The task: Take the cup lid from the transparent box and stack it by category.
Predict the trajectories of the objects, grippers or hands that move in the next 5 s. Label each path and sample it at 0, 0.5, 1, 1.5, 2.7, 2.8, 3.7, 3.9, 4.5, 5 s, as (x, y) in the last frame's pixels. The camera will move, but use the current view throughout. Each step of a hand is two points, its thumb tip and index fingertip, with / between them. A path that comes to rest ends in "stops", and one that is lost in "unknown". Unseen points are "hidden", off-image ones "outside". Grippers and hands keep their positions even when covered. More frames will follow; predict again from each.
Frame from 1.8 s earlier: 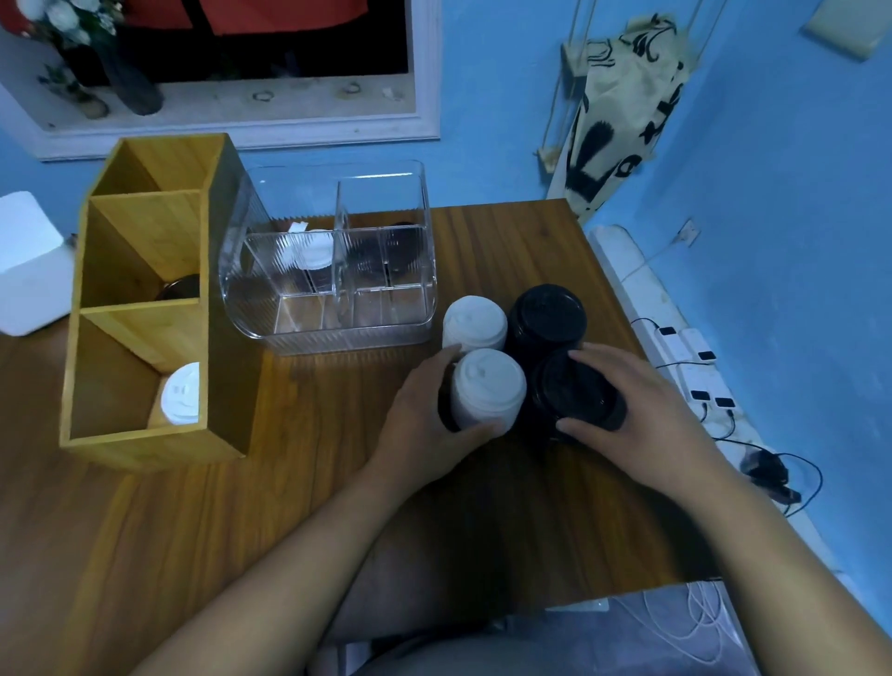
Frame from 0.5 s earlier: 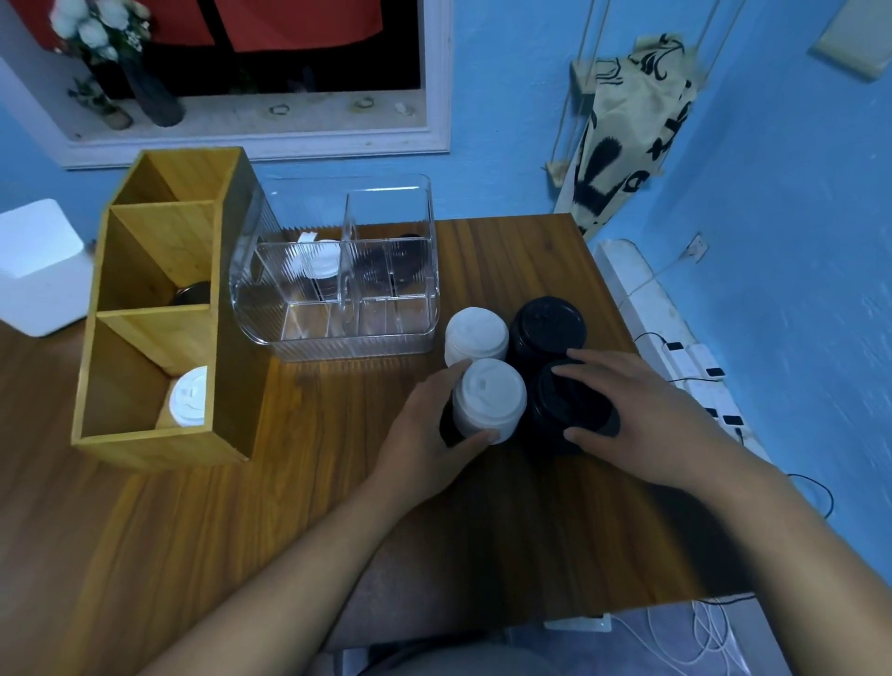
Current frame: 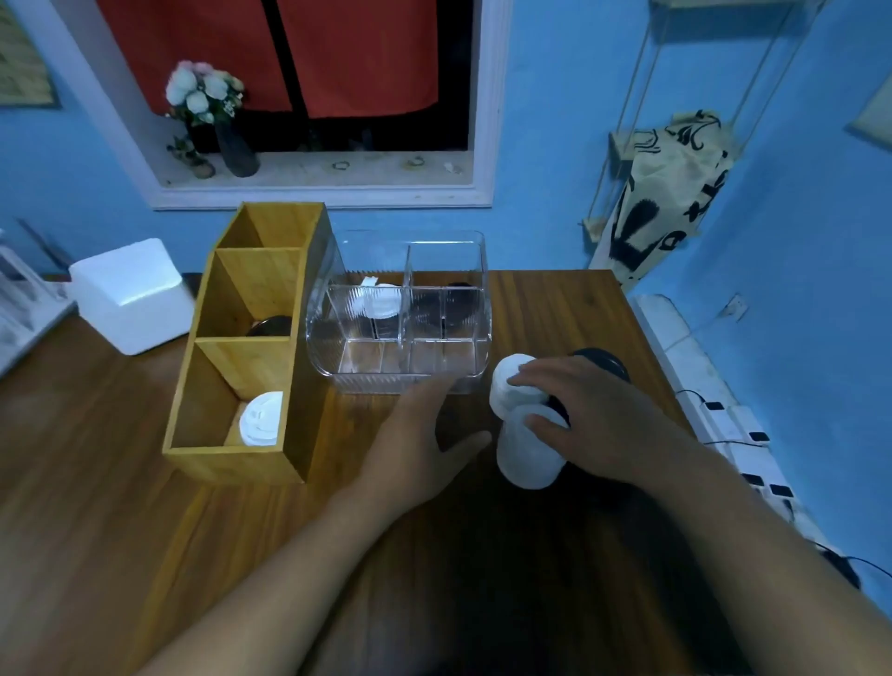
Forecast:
white cup lid: (378, 301) (378, 301) (382, 313) (375, 321) (388, 329) (386, 325) hidden hidden (275, 536) (253, 564)
white cup lid: hidden hidden hidden hidden hidden hidden hidden hidden (339, 532) (323, 518)
black cup lid: (459, 304) (452, 306) (446, 308) (441, 310) (462, 245) (457, 264) (435, 514) (429, 513) (430, 499) (430, 499)
black cup lid: hidden hidden hidden hidden (466, 250) (461, 269) (445, 519) (450, 521) (490, 561) (510, 556)
left hand: (488, 438)/(475, 377) (386, 268)/(372, 244) (396, 301)/(382, 285) (394, 300)/(373, 292) (394, 318)/(372, 303) (387, 328)/(365, 313) unknown
right hand: (522, 417)/(508, 371) (442, 274)/(433, 269) (428, 322)/(425, 291) (430, 295)/(413, 291) (489, 209)/(466, 205) (483, 229)/(463, 221) (462, 495)/(442, 470) (468, 509)/(450, 474) (460, 563)/(455, 530) (319, 554)/(332, 489)

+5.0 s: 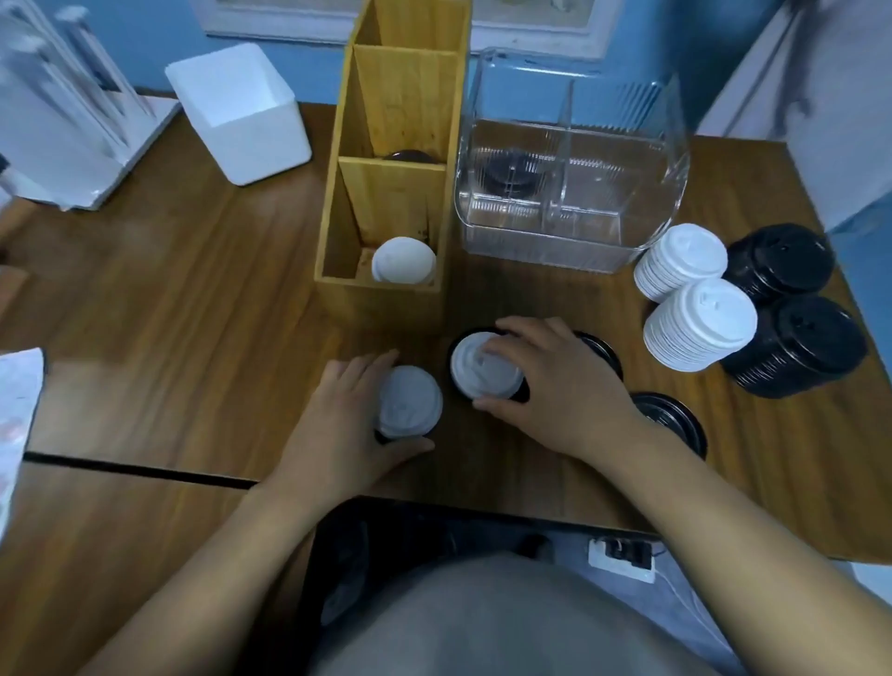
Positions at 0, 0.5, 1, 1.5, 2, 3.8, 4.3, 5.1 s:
white cup lid: (406, 401) (420, 410) (416, 407) (425, 430) (418, 428) hidden (391, 384) (391, 384)
white cup lid: (485, 367) (481, 360) (425, 443) (427, 425) (418, 422) hidden hidden hidden
black cup lid: (482, 368) (482, 368) (482, 368) (482, 368) (482, 368) (476, 428) (489, 423) (474, 412)
black cup lid: (596, 357) (596, 357) (596, 357) (596, 357) (596, 357) (596, 357) (559, 361) (558, 395)
left hand: (430, 448)/(395, 354) (421, 452)/(412, 365) (426, 451)/(405, 363) (421, 463)/(413, 369) (418, 456)/(416, 382) (451, 472)/(447, 375) (500, 469)/(466, 385) (483, 454)/(442, 386)
right hand: (478, 400)/(483, 342) (478, 397)/(479, 329) (438, 481)/(423, 410) (438, 460)/(412, 403) (427, 452)/(400, 397) (520, 404)/(511, 382) (546, 399)/(550, 312) (537, 450)/(513, 411)

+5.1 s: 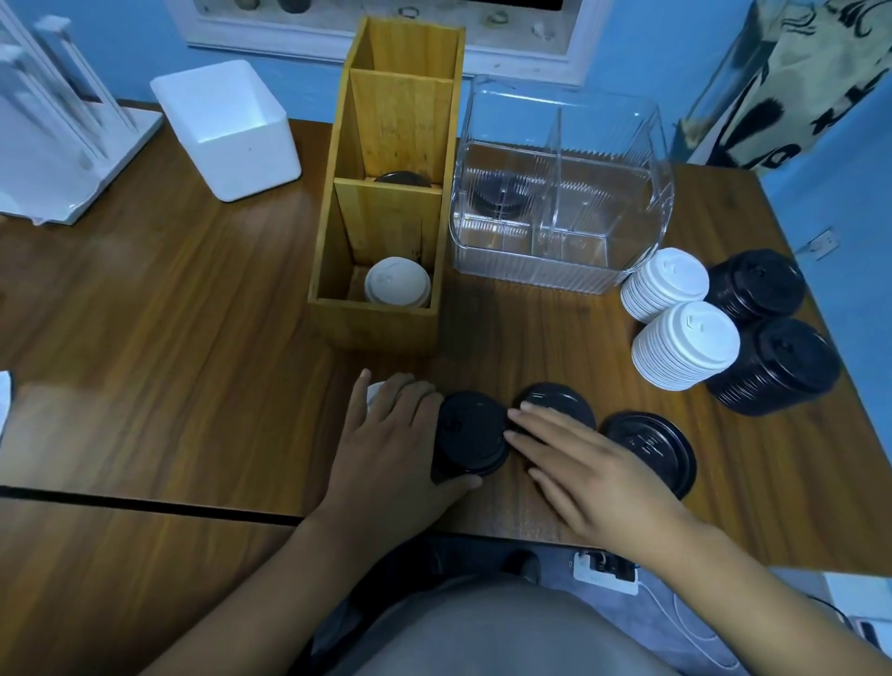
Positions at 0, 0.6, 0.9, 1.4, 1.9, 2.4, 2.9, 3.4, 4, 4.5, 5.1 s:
black cup lid: (470, 433) (460, 435) (457, 439) (487, 437) (527, 449) (532, 451) (539, 451) (514, 456) (530, 453) (539, 396) (539, 396)
black cup lid: (553, 415) (520, 419) (484, 430) (489, 431) (537, 446) (545, 447) (554, 447) hidden hidden hidden hidden
black cup lid: (648, 453) (648, 453) (648, 453) (648, 453) (662, 462) (636, 464) (635, 460) (551, 451) (548, 449) (540, 392) (540, 392)
left hand: (481, 477)/(437, 407) (479, 475)/(444, 395) (483, 474)/(445, 396) (484, 467)/(458, 401) (536, 482)/(508, 410) (544, 486)/(513, 413) (557, 489)/(519, 415) (559, 488)/(521, 413) (560, 481)/(523, 416) (559, 376)/(538, 296) (529, 180)/(511, 130)
right hand: (534, 471)/(509, 433) (503, 459)/(515, 365) (476, 473)/(463, 389) (515, 480)/(511, 388) (637, 454)/(633, 439) (638, 455)/(637, 405) (626, 506)/(627, 414) (550, 495)/(545, 411) (551, 479)/(538, 408) (560, 334)/(542, 300) (523, 168)/(506, 155)

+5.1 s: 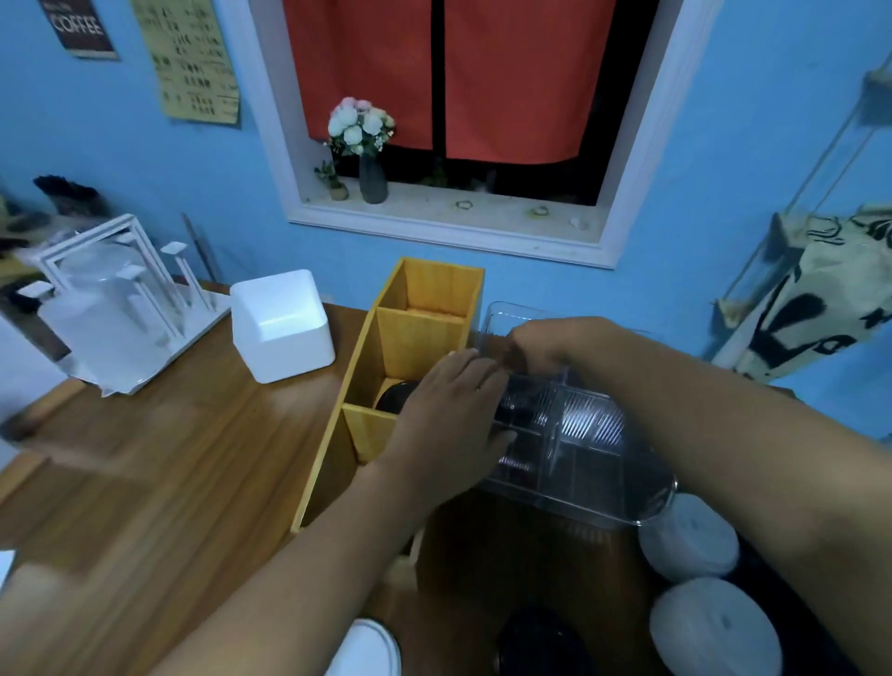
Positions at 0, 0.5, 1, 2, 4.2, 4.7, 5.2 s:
white cup lid: (365, 652) (365, 652) (365, 652) (365, 652) hidden hidden (700, 610)
white cup lid: (364, 652) (364, 652) (364, 652) (364, 652) hidden hidden (696, 601)
black cup lid: (542, 645) (542, 645) (542, 645) outside outside outside outside
black cup lid: (542, 643) (542, 643) (542, 643) outside hidden hidden hidden
black cup lid: (519, 401) (503, 400) (544, 348) outside outside outside outside
left hand: (524, 429)/(510, 377) (514, 440)/(500, 390) (518, 547)/(508, 473) outside/(535, 661) unknown
right hand: (533, 385)/(518, 369) (501, 379)/(486, 372) (553, 396)/(522, 313) outside outside outside outside

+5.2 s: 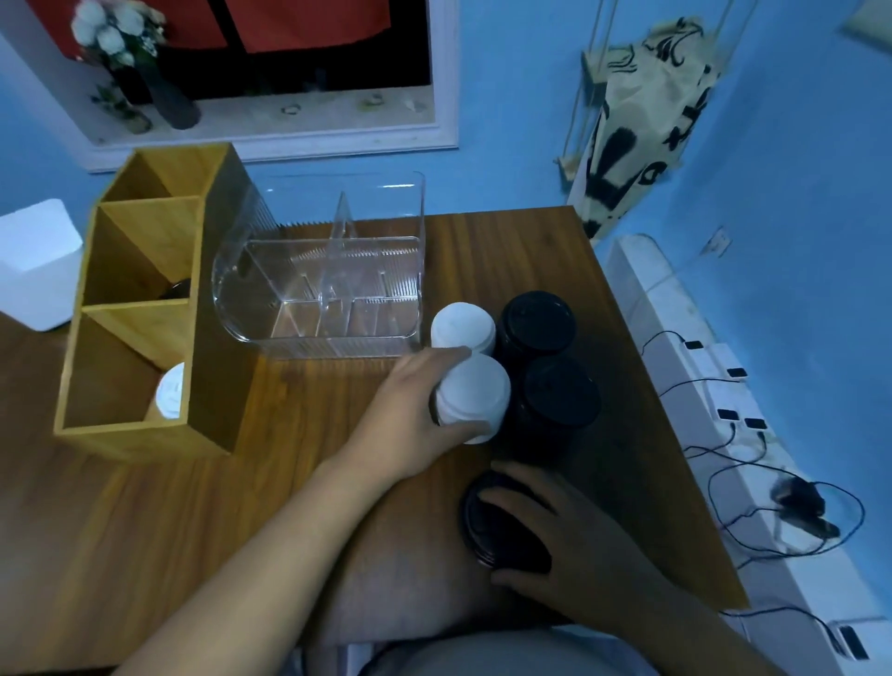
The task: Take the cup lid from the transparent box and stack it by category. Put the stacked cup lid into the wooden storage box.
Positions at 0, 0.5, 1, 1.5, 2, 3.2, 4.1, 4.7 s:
stack of white cup lids: (472, 400) (472, 400) (474, 394) (473, 393) (418, 399) (357, 440) (361, 437) (298, 404)
stack of white cup lids: (463, 329) (463, 329) (463, 329) (463, 329) (463, 329) (348, 398) (359, 408) (284, 380)
black cup lid: (505, 524) (587, 430) hidden hidden hidden hidden hidden hidden
black cup lid: (507, 521) (591, 428) hidden hidden hidden hidden hidden hidden
left hand: (485, 426)/(465, 350) (487, 429)/(437, 339) (509, 427)/(476, 364) (497, 414)/(475, 366) (442, 418)/(413, 372) (389, 466)/(343, 400) (376, 480)/(349, 410) (312, 447)/(274, 388)
right hand: (475, 493)/(446, 410) (570, 486)/(579, 395) (544, 428)/(541, 354) (549, 410)/(542, 360) (543, 394)/(535, 329) (357, 446)/(325, 354) (312, 448)/(326, 377) (270, 428)/(250, 356)

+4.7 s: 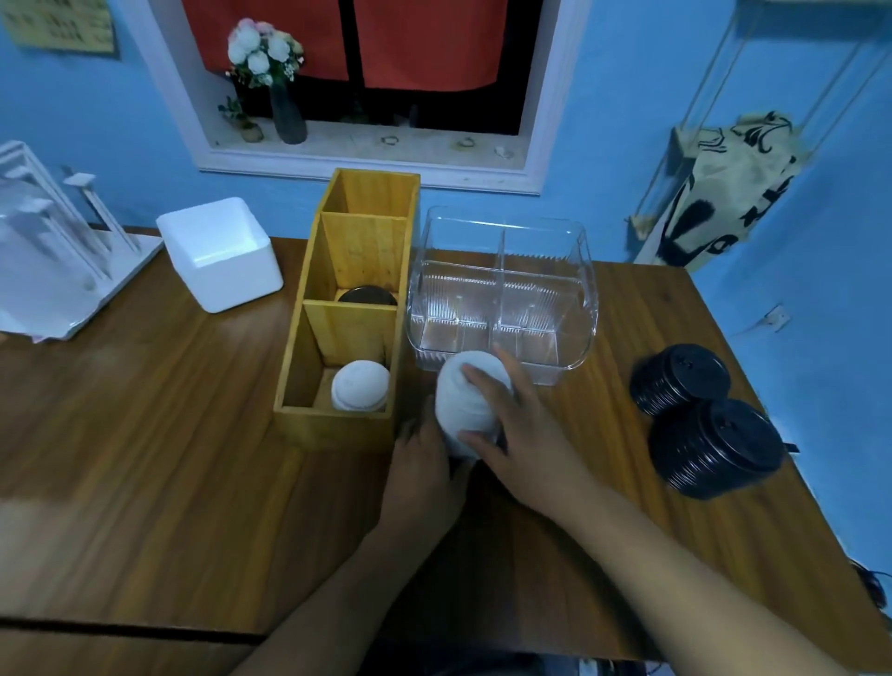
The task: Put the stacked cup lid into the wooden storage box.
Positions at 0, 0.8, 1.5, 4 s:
stack of black cup lids: (715, 447) (715, 447) (631, 438) (390, 251)
stack of black cup lids: (679, 379) (679, 379) (666, 374) (399, 150)
left hand: (469, 458)/(441, 397) (648, 529)/(622, 443) (642, 484)/(595, 407) (418, 324)/(374, 246)
right hand: (465, 434)/(466, 367) (784, 410)/(752, 356) (654, 415)/(672, 341) (404, 183)/(400, 111)

